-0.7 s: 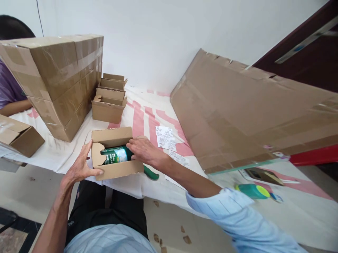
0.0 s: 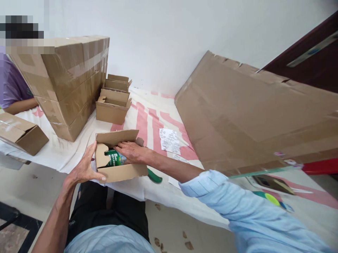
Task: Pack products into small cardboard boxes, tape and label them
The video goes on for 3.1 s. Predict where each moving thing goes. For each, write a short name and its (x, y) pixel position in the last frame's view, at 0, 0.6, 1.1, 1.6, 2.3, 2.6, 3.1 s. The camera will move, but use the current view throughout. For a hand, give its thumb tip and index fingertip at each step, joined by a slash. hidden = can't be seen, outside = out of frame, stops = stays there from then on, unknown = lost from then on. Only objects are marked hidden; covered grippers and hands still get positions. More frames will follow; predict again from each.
green product can: (117, 157) (119, 154) (123, 157) (127, 137) (118, 107) (118, 111) (142, 79)
left hand: (106, 178)/(96, 139) (105, 172)/(95, 133) (108, 174)/(103, 136) (105, 149)/(105, 120) (112, 118)/(111, 116) (112, 119)/(113, 120) (128, 111)/(126, 88)
right hand: (123, 161)/(115, 152) (126, 159)/(116, 146) (128, 160)/(120, 151) (141, 136)/(123, 131) (121, 114)/(116, 111) (119, 115)/(115, 114) (142, 98)/(139, 77)

